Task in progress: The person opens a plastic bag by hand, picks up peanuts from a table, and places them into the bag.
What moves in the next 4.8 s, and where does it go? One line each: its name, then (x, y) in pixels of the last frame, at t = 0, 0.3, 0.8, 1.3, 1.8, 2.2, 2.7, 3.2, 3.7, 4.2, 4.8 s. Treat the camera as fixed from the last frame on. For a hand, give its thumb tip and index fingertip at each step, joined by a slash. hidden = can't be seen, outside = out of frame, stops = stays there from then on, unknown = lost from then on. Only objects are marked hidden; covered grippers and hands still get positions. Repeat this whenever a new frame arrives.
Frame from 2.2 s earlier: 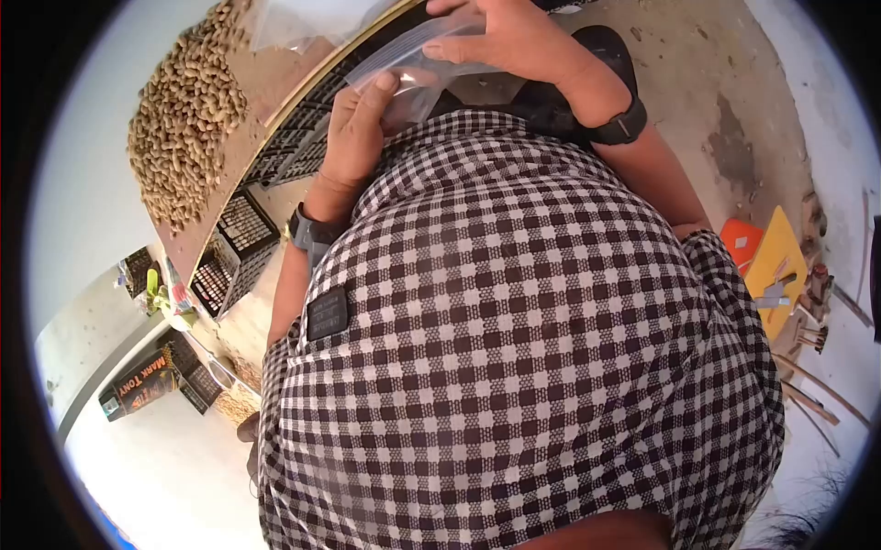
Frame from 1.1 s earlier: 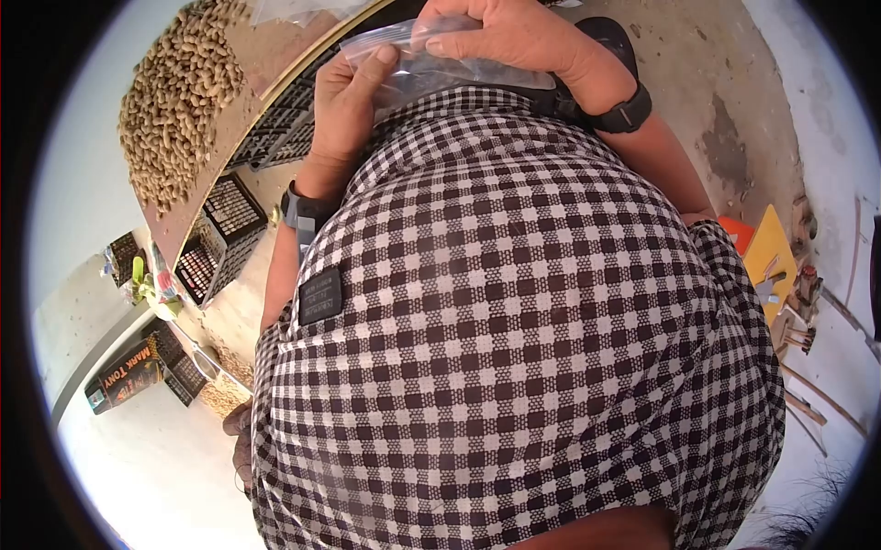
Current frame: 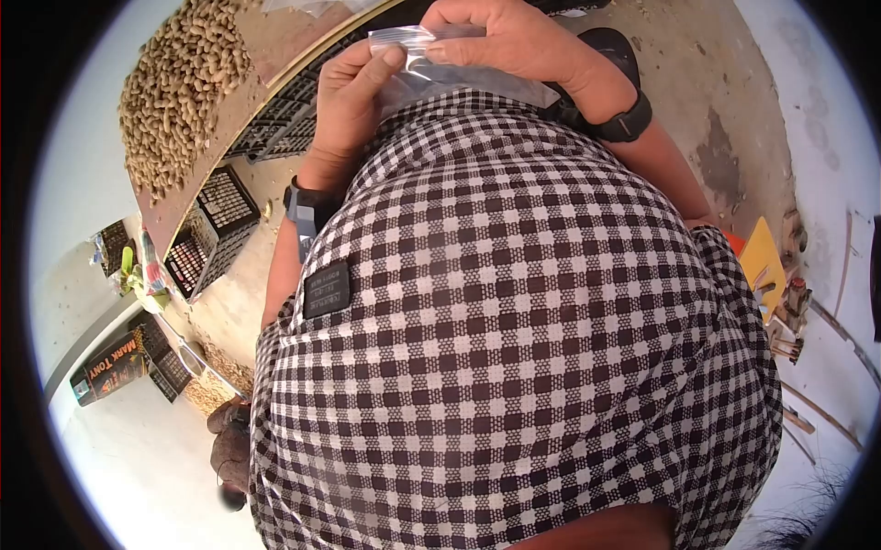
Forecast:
clear plastic zip bag: (443, 73) (443, 75) (439, 75) (440, 74) (450, 73) (466, 66) (484, 65) (485, 63) (460, 50) (440, 45) (452, 50)
left hand: (390, 52)/(412, 45) (388, 47)/(414, 47) (382, 44)/(409, 47) (384, 45)/(408, 48) (410, 54)/(426, 44) (424, 49)/(438, 42) (441, 42)/(448, 41) (442, 40)/(452, 42) (392, 32)/(406, 35) (352, 31)/(370, 16) (396, 33)/(407, 34)
right hand: (437, 51)/(434, 47) (431, 50)/(416, 36) (424, 48)/(419, 44) (419, 52)/(417, 45) (436, 46)/(437, 43) (449, 30)/(455, 32) (464, 31)/(466, 35) (470, 33)/(472, 34) (473, 18)/(473, 16) (479, 12)/(482, 15) (482, 18)/(484, 11)

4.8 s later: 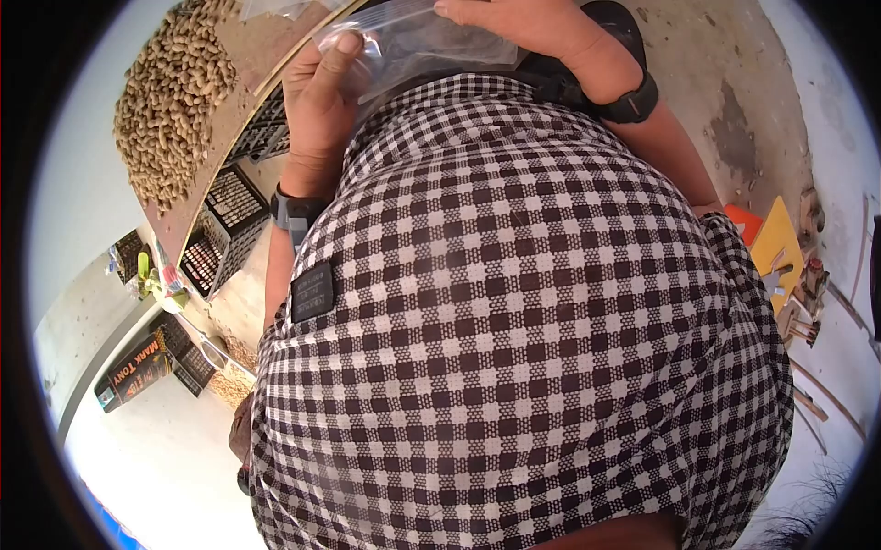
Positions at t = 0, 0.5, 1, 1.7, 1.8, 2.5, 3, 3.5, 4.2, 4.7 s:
clear plastic zip bag: (413, 43) (413, 44) (385, 36) (365, 41) (359, 42) (361, 33) (357, 31) (325, 6) outside outside
left hand: (347, 35)/(362, 32) (340, 42)/(359, 43) (292, 45)/(305, 42) (290, 42)/(307, 46) (296, 33)/(314, 39) (360, 38)/(343, 18) (322, 32)/(342, 29) (303, 14)/(327, 14) outside outside
right hand: (442, 1)/outside outside outside (412, 20)/(403, 27) (409, 8)/(391, 24) outside/(379, 28) (381, 12)/(375, 41) outside/(329, 23) outside (248, 5)/outside

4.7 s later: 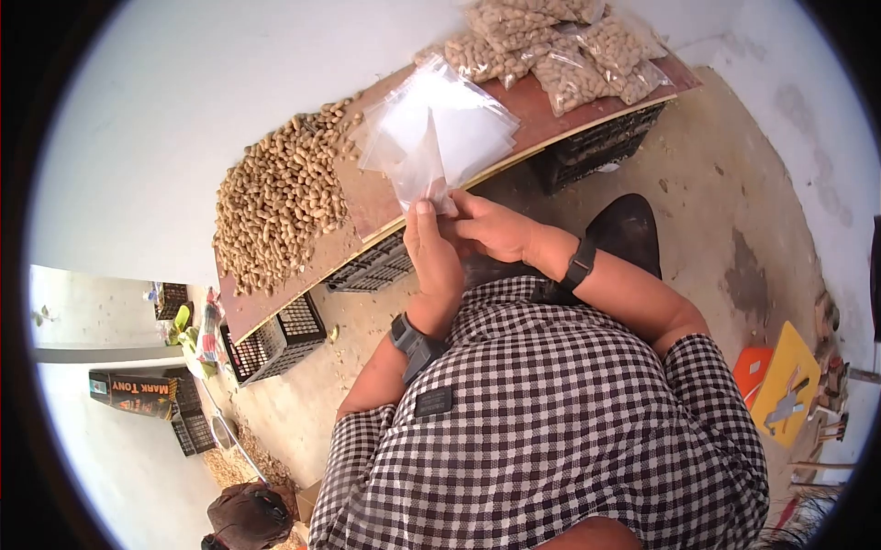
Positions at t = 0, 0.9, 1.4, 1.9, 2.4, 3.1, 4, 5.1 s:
clear plastic zip bag: (423, 168) (458, 253) (453, 265) (478, 274) (464, 272) (473, 244) (454, 269) (415, 330)
left hand: (420, 204)/(444, 205) (395, 268)/(406, 263) (400, 285)/(399, 266) (428, 281)/(427, 271) (423, 284)/(430, 284) (447, 253)/(446, 259) (430, 291)/(430, 295) (384, 351)/(382, 341)
right hand: (441, 225)/(428, 206) (535, 194)/(514, 185) (500, 235)/(496, 238) (518, 252)/(516, 264) (497, 236)/(488, 242) (498, 220)/(492, 230) (469, 239)/(462, 242) (438, 284)/(432, 281)

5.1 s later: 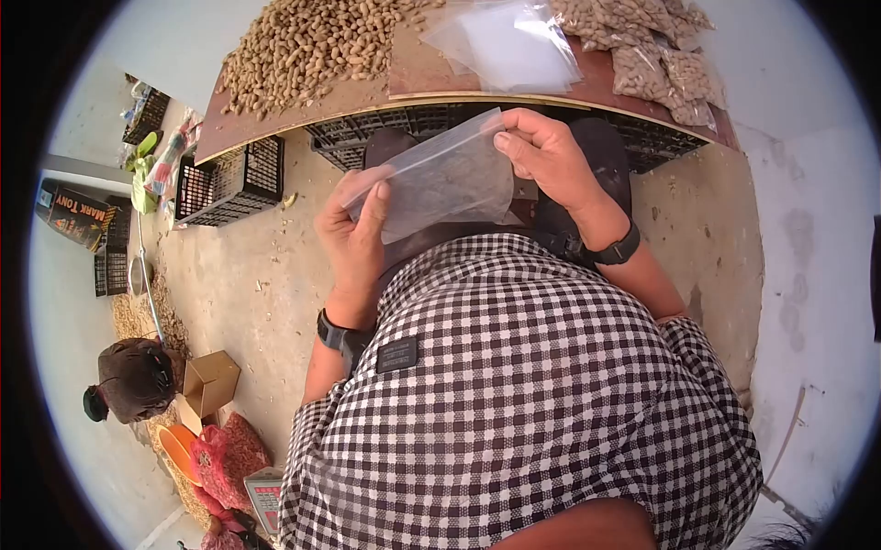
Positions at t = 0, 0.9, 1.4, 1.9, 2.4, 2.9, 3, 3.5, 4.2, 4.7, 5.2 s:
clear plastic zip bag: (440, 179) (404, 177) (422, 180) (449, 191) (462, 194) (467, 200) (468, 198) (470, 204) (471, 201) (470, 202) (464, 207)
peanut in shell: hidden hidden (472, 160) (488, 163) (500, 169) (506, 170) (508, 169) (512, 176) (513, 179) (509, 181) (507, 183)
left hand: (387, 187)/(390, 175) (360, 197)/(360, 180) (417, 196)/(413, 172) (401, 170)/(450, 179) (429, 154)/(481, 172) (439, 154)/(484, 172) (440, 154)/(486, 171) (443, 165)/(479, 174) (445, 172)/(470, 176) (447, 175)/(469, 178) (432, 183)/(461, 168)
right hand: (498, 139)/(487, 136) (455, 130)/(450, 87) (440, 168)/(428, 147) (458, 166)/(453, 160) (466, 178)/(459, 155) (471, 182)/(459, 162) (473, 181)/(459, 162) (478, 191)/(465, 171) (480, 191)/(471, 175) (476, 192)/(468, 176) (474, 197)/(465, 181)

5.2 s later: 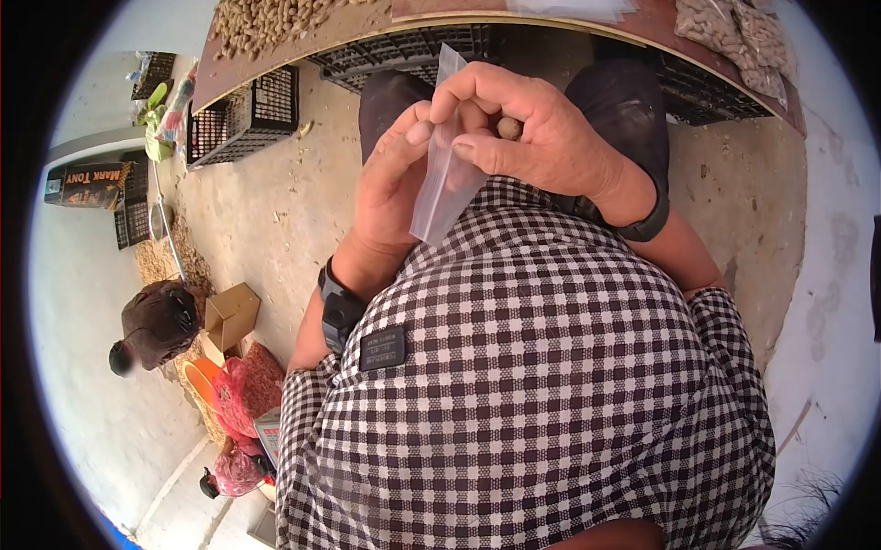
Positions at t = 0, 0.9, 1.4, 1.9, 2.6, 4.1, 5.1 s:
clear plastic zip bag: (447, 159) (448, 151) (448, 151) (450, 156) (456, 166) (459, 170) (477, 163)
left hand: (401, 126)/(451, 103) (417, 124)/(428, 135) (419, 121)/(435, 132) (421, 121)/(439, 131) (414, 121)/(451, 120) (430, 124)/(454, 128) (447, 117)/(478, 104)
right hand: (458, 147)/(444, 124) (443, 139)/(441, 122) (443, 137)/(433, 121) (442, 141)/(428, 126) (446, 148)/(425, 115) (449, 156)/(423, 114) (474, 147)/(449, 121)

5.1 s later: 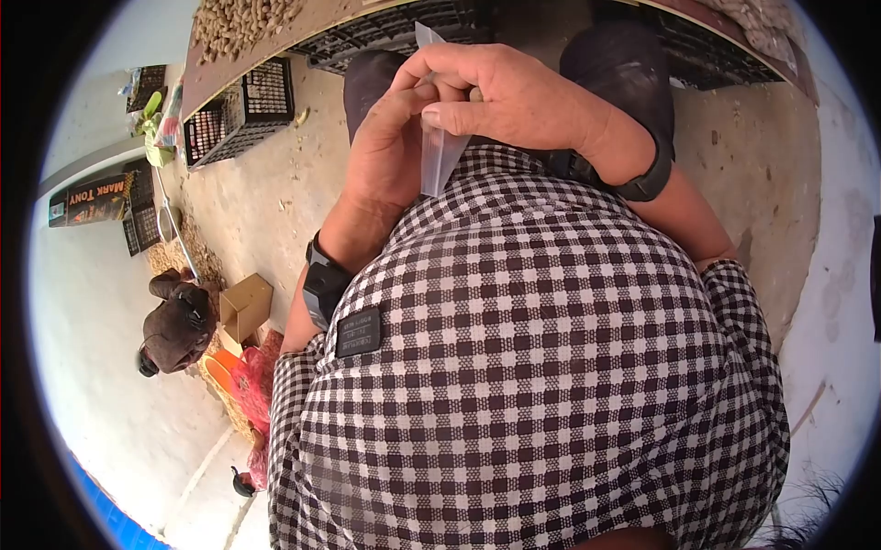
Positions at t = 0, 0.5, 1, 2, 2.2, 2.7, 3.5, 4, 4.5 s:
clear plastic zip bag: (440, 133) (436, 134) (426, 149) (424, 154) (422, 154) (415, 128) (422, 139) (410, 127) (396, 122)
peanut in shell: (475, 95) (475, 96) (462, 112) hidden hidden hidden hidden hidden (452, 112)
left hand: (404, 88)/(440, 70) (408, 99)/(423, 106) (387, 112)/(410, 116) (386, 120)/(415, 110) (388, 121)/(412, 106) (381, 106)/(397, 105) (401, 124)/(408, 124) (384, 121)/(392, 126) (364, 107)/(384, 112)
right hand: (430, 116)/(402, 92) (412, 112)/(394, 86) (407, 128)/(382, 109) (417, 119)/(370, 103) (403, 121)/(370, 107) (403, 99)/(401, 69) (393, 104)/(399, 100) (409, 105)/(407, 105) (391, 140)/(402, 124)

